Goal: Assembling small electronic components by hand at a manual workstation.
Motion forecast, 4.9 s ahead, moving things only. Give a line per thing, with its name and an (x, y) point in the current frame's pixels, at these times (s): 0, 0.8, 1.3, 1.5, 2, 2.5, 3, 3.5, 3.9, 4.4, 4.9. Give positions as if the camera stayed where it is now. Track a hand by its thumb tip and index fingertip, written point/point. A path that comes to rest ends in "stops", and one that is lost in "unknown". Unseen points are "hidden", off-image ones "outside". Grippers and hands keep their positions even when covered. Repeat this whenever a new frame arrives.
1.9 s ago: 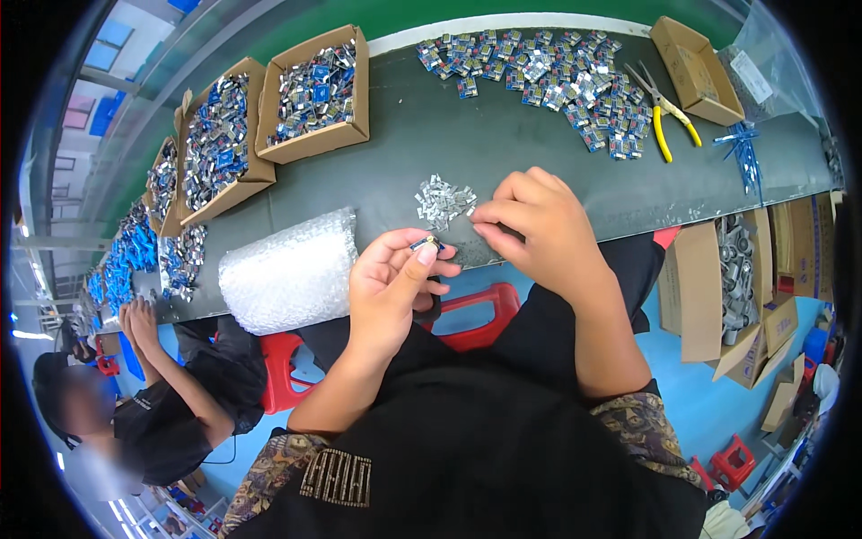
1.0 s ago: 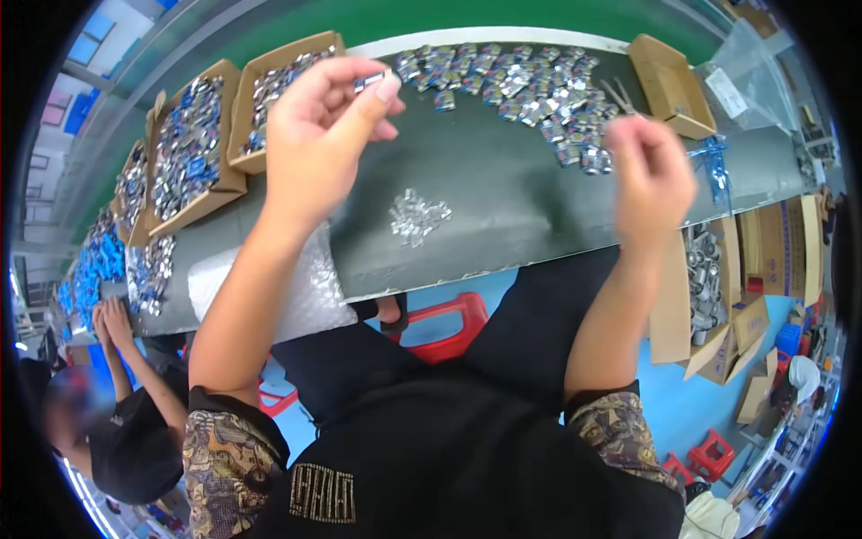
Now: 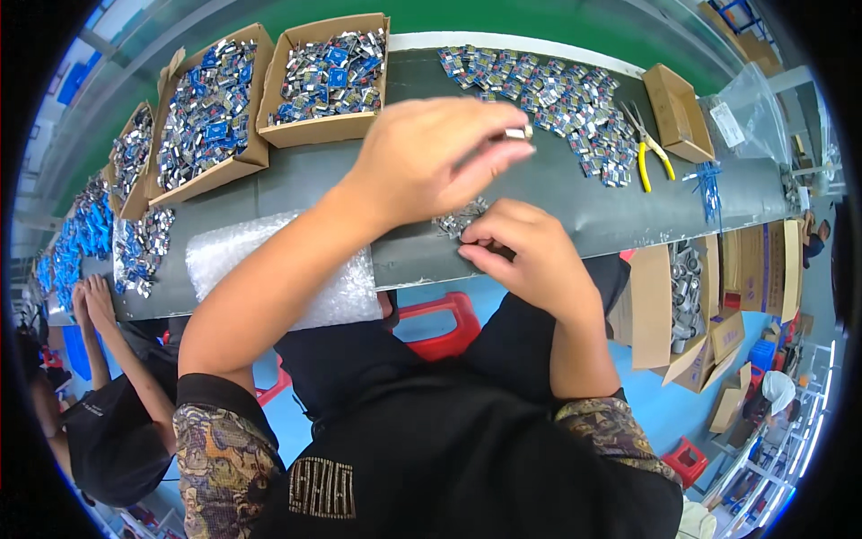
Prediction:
small blue and silver electronic module: (516, 132) (410, 459) hidden hidden hidden hidden hidden (464, 337) (451, 311) (429, 395) (420, 382)
bubble wrap bag: (285, 272) (246, 270) (351, 367) (459, 308) (452, 192) hidden hidden hidden hidden hidden hidden
tiny silver metal clip: hidden hidden hidden hidden hidden hidden hidden (472, 228) (476, 228) (451, 396) (435, 375)
left hand: (513, 149)/(518, 119) (410, 466)/(418, 447) (322, 326)/(306, 322) (377, 264)/(366, 264) (405, 263)/(400, 259) (398, 272)/(391, 271) (417, 289)/(422, 275) (458, 344)/(471, 322) (448, 319)/(453, 303) (425, 410)/(430, 378) (422, 399)/(421, 368)
right hand: (474, 252)/(477, 238) (340, 314)/(309, 276) (423, 375)/(386, 356) (482, 296)/(478, 284) (478, 203)/(488, 201) (422, 208)/(426, 196) (420, 370)/(416, 364) (488, 235)/(490, 224) (489, 238)/(494, 231) (463, 402)/(455, 390) (451, 379)/(444, 368)

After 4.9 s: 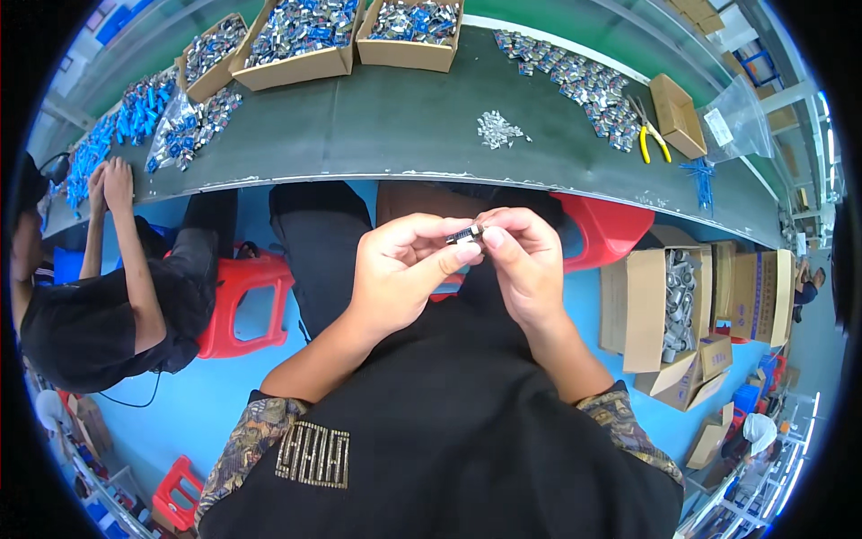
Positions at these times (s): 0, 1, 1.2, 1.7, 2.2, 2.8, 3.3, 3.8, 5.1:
small blue and silver electronic module: (463, 236) (436, 216) (434, 212) (426, 216) (458, 216) (470, 202) (470, 203) (472, 204) hidden
tiny silver metal clip: (478, 230) (449, 214) (446, 210) hidden hidden hidden hidden hidden hidden
left hand: (464, 252)/(467, 222) (438, 225)/(442, 205) (440, 222)/(443, 207) (419, 219)/(420, 215) (457, 216)/(453, 214) (464, 213)/(470, 228) (463, 209)/(469, 223) (469, 212)/(476, 221) (447, 252)/(438, 253)
right hand: (493, 234)/(487, 226) (458, 223)/(454, 216) (456, 216)/(451, 213) (448, 219)/(440, 225) (465, 231)/(459, 247) (478, 215)/(480, 232) (478, 213)/(477, 229) (481, 216)/(478, 231) (488, 37)/(488, 47)

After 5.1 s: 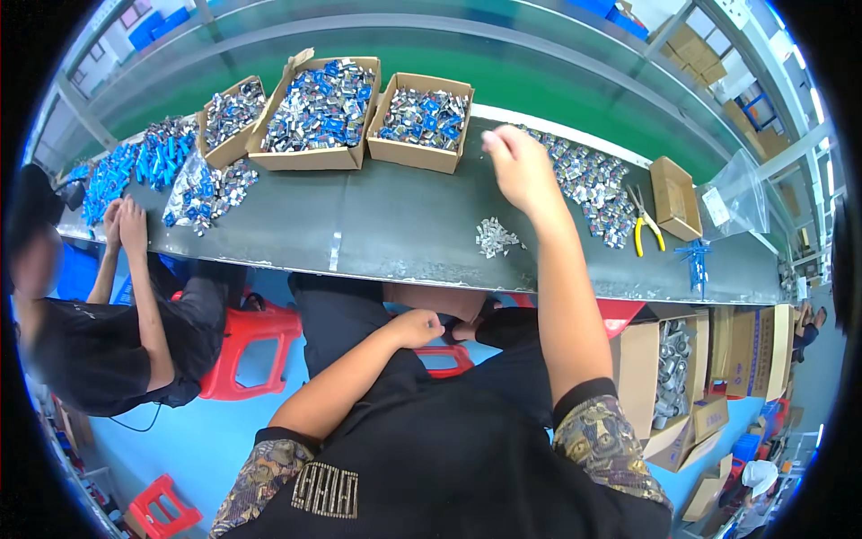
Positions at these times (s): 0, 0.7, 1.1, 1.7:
small blue and silver electronic module: hidden (537, 174) (481, 312) (470, 337)
left hand: (443, 332)/(435, 332) (433, 335)/(428, 333) (456, 329)/(467, 330) (455, 332)/(465, 325)
right hand: (494, 138)/(494, 145) (533, 178)/(545, 170) (485, 319)/(488, 288) (513, 152)/(533, 119)

